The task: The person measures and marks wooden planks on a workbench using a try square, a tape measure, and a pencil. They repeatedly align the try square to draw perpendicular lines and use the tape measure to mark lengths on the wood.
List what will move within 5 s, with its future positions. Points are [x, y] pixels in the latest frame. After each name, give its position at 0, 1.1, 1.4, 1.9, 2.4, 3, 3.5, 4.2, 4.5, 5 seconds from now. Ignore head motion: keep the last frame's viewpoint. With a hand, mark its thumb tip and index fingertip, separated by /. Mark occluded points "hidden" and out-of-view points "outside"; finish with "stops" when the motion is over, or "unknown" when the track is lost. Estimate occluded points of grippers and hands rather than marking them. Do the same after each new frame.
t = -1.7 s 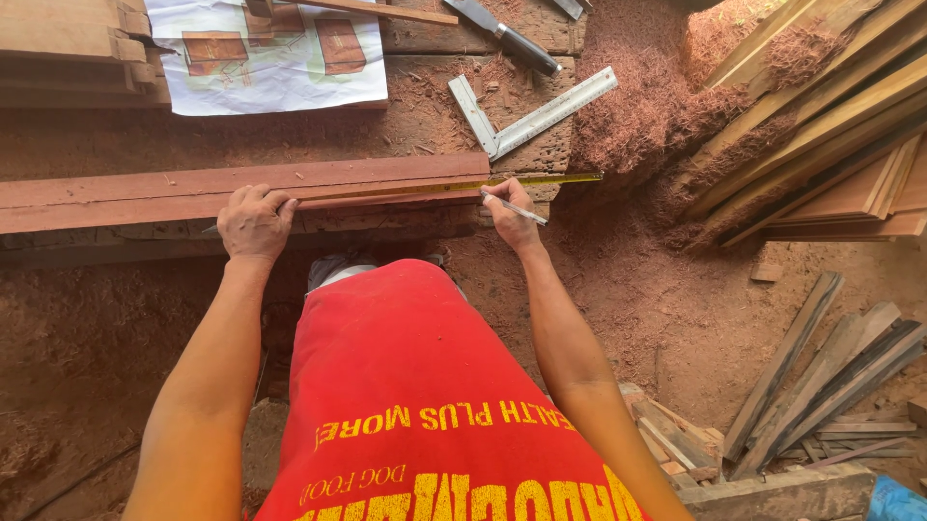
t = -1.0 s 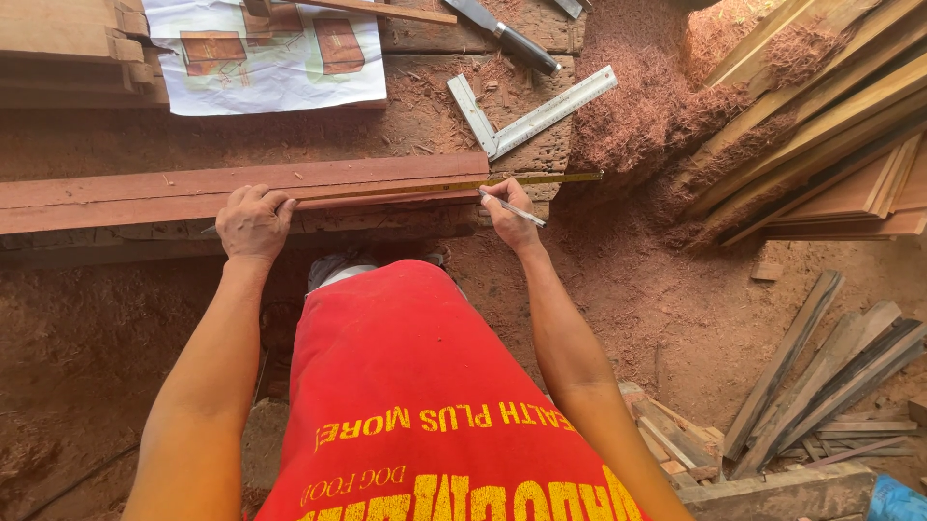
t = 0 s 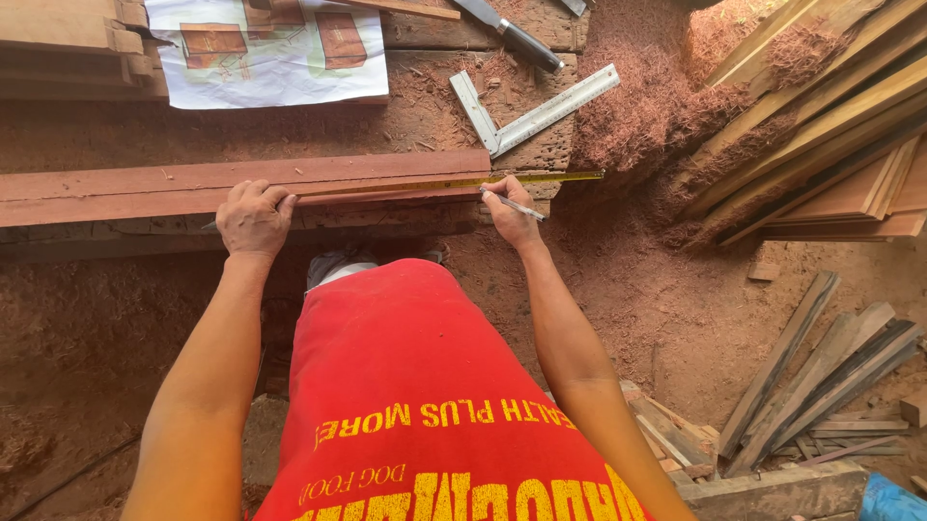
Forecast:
orange and black tape measure: [391, 187] [393, 187] [391, 187] [357, 234] [299, 200] [272, 164] [250, 135] stops
silver marking pen: [514, 204] [513, 204] [526, 209] [574, 284] [616, 285] [497, 299] [478, 360] [495, 288] [503, 254] [481, 225]
metal try square: [530, 123] [530, 123] [530, 123] [530, 123] [530, 123] [530, 123] [532, 118] [576, 164] [493, 175] [464, 156]
left hand: [294, 198]/[284, 196] [295, 197]/[285, 195] [294, 197]/[284, 196] [311, 226]/[301, 223] [318, 208]/[303, 174] [306, 138]/[290, 116] [464, 106]/[472, 108] [515, 191]/[503, 174] [462, 248]/[459, 226] [436, 232]/[451, 149]
right hand: [484, 193]/[486, 190] [484, 191]/[486, 189] [491, 198]/[493, 197] [552, 249]/[551, 243] [608, 241]/[595, 240] [490, 274]/[488, 272] [482, 332]/[481, 330] [521, 306]/[514, 296] [496, 234]/[495, 227] [469, 209]/[468, 200]

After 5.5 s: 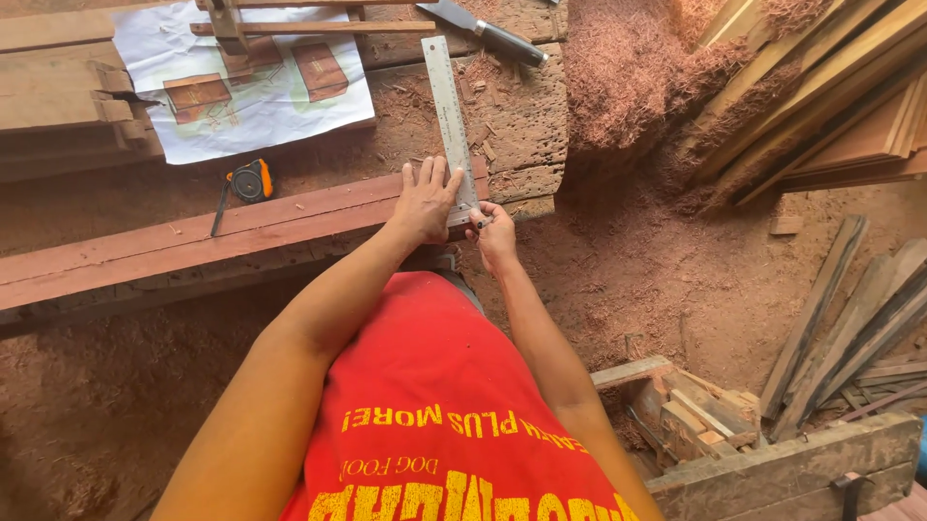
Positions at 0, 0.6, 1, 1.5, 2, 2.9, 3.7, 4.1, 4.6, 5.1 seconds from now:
silver marking pen: [482, 221] [483, 222] [482, 225] [504, 232] [512, 187] [514, 195] [482, 206] [602, 217] [560, 235] [532, 205]
metal try square: [458, 156] [458, 155] [457, 154] [456, 156] [456, 155] [454, 157] [453, 153] [570, 161] [579, 163] [560, 137]
left hand: [439, 231]/[457, 168] [440, 230]/[458, 167] [440, 230]/[458, 168] [440, 233]/[462, 174] [439, 232]/[461, 173] [437, 230]/[460, 174] [436, 233]/[456, 173] [309, 256]/[280, 198] [259, 254]/[242, 201] [259, 254]/[242, 201]
right hand: [473, 209]/[475, 204] [473, 209]/[473, 201] [473, 209]/[472, 202] [500, 210]/[502, 204] [497, 178]/[500, 171] [498, 193]/[497, 183] [468, 208]/[466, 211] [585, 202]/[579, 193] [574, 209]/[571, 199] [544, 175]/[542, 170]

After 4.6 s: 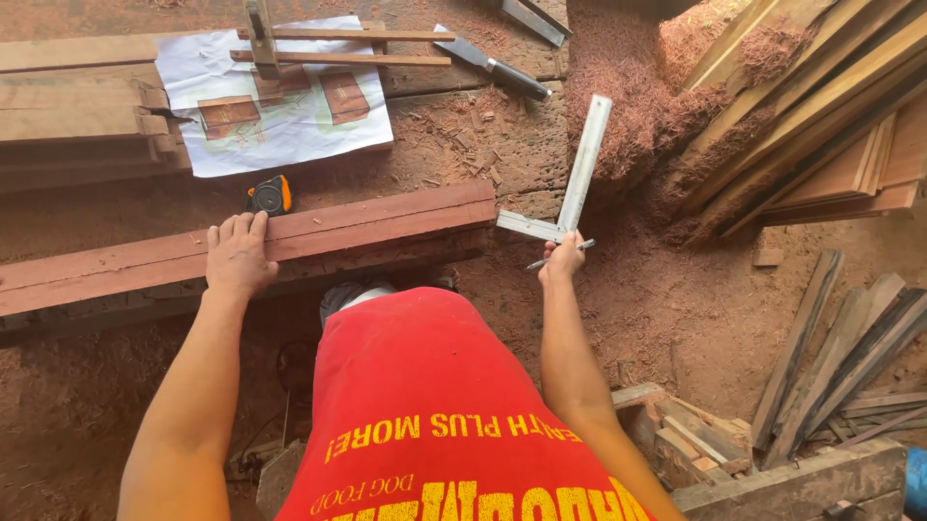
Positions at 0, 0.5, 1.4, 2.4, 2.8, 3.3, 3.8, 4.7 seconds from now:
orange and black tape measure: [271, 195] [271, 195] [271, 195] [268, 177] [293, 197] [451, 117] [435, 123] [435, 123]
silver marking pen: [561, 255] [534, 226] [485, 200] [501, 328] [511, 321] [524, 312] [502, 219] [501, 232]
metal try square: [578, 188] [561, 163] [537, 156] stops
long reddish wooden plank: [239, 255] [239, 255] [239, 255] [239, 255] [239, 255] [239, 255] [199, 223] [218, 245]
left hand: [273, 264]/[262, 212] [273, 264]/[262, 212] [159, 276]/[152, 230] [275, 190]/[238, 171] [285, 207]/[277, 185] [456, 131]/[438, 117] [254, 226]/[243, 216] [184, 275]/[187, 243]
right hand: [574, 230]/[571, 221] [546, 197]/[544, 193] [478, 205]/[492, 177] [489, 323]/[502, 318] [470, 373]/[478, 369] [513, 304]/[516, 298] [491, 214]/[501, 210] [490, 221]/[490, 241]

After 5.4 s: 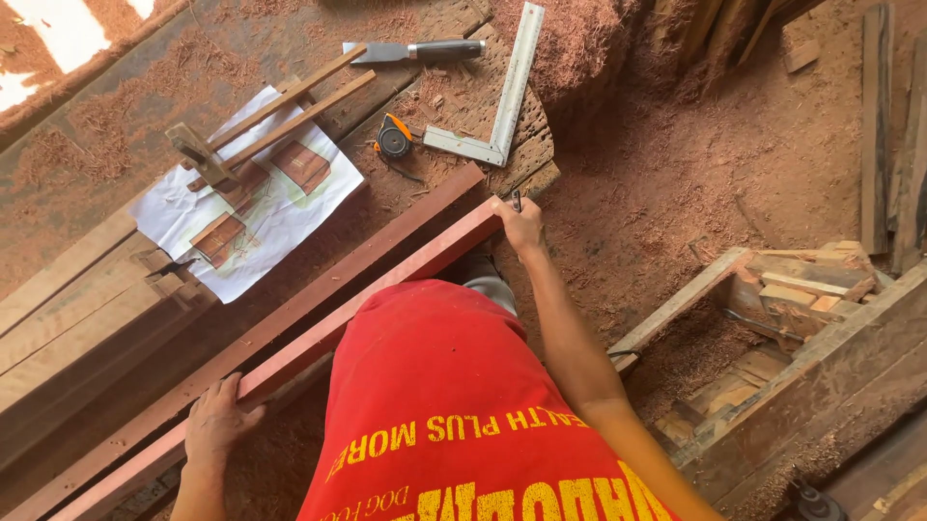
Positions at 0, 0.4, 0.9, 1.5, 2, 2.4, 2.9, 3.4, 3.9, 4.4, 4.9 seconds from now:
silver marking pen: [516, 201] [518, 176] hidden hidden [600, 185] [606, 209] [485, 203] [487, 206] [487, 207] [487, 205] [521, 210]
metal try square: [507, 119] [507, 119] [507, 119] [510, 111] [602, 126] [579, 148] [429, 152] [434, 149] stops
long reddish wooden plank: [282, 362] [309, 331] [302, 310] [336, 285] [352, 278] [409, 262] stops
left hand: [261, 405]/[237, 372] [262, 396]/[226, 393] [241, 381]/[217, 355] [328, 316]/[311, 279] [329, 312]/[320, 278] [388, 229]/[367, 203] [472, 237]/[458, 175] [478, 230]/[467, 183] [474, 230]/[465, 183] [471, 230]/[464, 183] [464, 228]/[467, 185]
right hand: [495, 203]/[503, 212] [503, 177]/[508, 191] [492, 162]/[496, 165] [483, 150]/[515, 149] [594, 164]/[593, 167] [591, 205]/[585, 199] [468, 205]/[466, 204] [472, 206]/[466, 205] [473, 206]/[467, 206] [474, 205]/[467, 206] [512, 193]/[509, 203]

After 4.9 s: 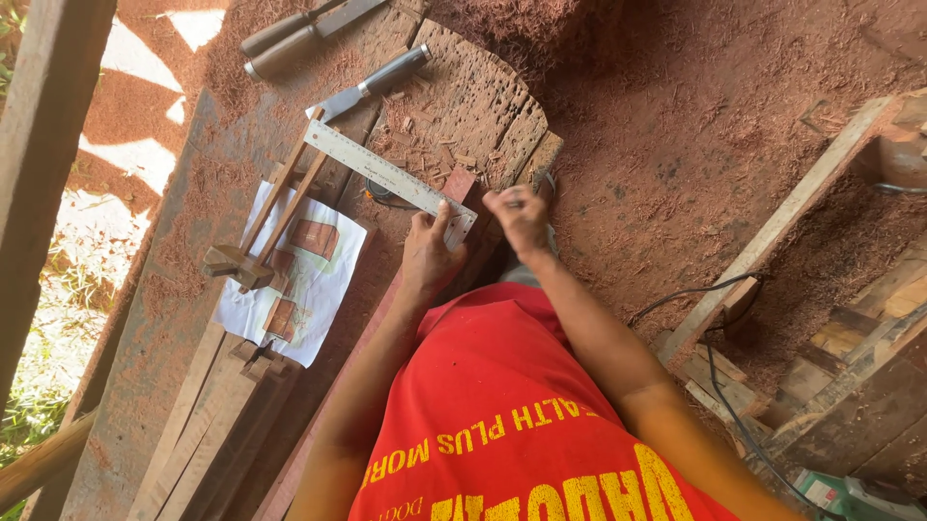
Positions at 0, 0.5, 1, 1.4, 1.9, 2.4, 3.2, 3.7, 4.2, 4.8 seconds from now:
silver marking pen: [511, 204] [470, 189] [470, 193] [483, 215] hidden hidden hidden hidden [508, 217] [482, 225]
metal try square: [400, 184] [395, 181] [397, 181] [400, 184] [551, 134] [555, 125] [484, 132] [540, 129] [430, 207] [403, 194]
long reddish wooden plank: [359, 344] [359, 344] [359, 344] [359, 344] [365, 338] [367, 337] [349, 361] [356, 352] stops
left hand: [459, 244]/[446, 201] [455, 245]/[444, 200] [457, 246]/[445, 201] [457, 247]/[445, 202] [379, 371]/[343, 335] [335, 422]/[313, 384] [334, 417]/[313, 400] [340, 377]/[303, 367] [442, 261]/[400, 219] [457, 254]/[436, 211]
right hand: [493, 192]/[497, 202] [452, 181]/[451, 187] [450, 196]/[450, 195] [476, 220]/[484, 215] [625, 151]/[588, 159] [490, 166]/[504, 163] [458, 184]/[475, 180] [550, 154]/[564, 144] [491, 217]/[487, 214] [461, 229]/[454, 221]

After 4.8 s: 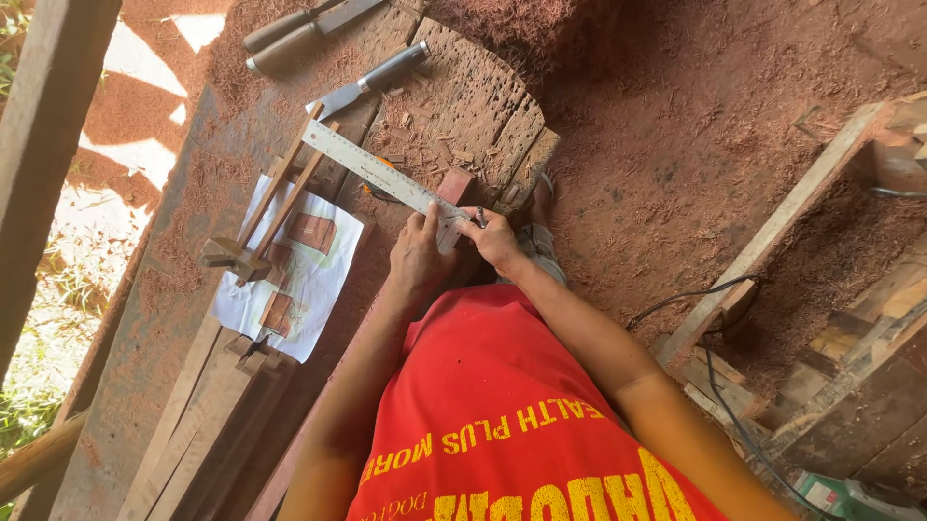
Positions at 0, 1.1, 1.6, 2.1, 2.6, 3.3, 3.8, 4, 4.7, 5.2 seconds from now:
silver marking pen: [479, 219] [476, 178] [487, 207] [504, 215] hidden hidden hidden hidden hidden [492, 216]
metal try square: [400, 185] [396, 185] [398, 183] [398, 183] [445, 166] [518, 141] [486, 119] [493, 117] [556, 101] [410, 187]
long reddish wooden plank: [349, 350] [349, 350] [349, 350] [349, 350] [349, 350] [363, 338] [345, 350] [350, 345] [329, 364] [329, 364]
left hand: [453, 247]/[433, 203] [449, 249]/[435, 203] [448, 250]/[436, 201] [450, 250]/[435, 202] [407, 305]/[365, 258] [323, 415]/[307, 379] [348, 415]/[314, 389] [336, 413]/[317, 392] [338, 368]/[306, 352] [461, 260]/[404, 197]
right hand: [458, 222]/[451, 214] [470, 171]/[464, 173] [475, 203]/[478, 207] [484, 213]/[495, 212] [511, 186]/[500, 204] [495, 151]/[528, 126] [447, 152]/[472, 120] [462, 155]/[480, 122] [590, 146]/[585, 146] [474, 216]/[469, 210]

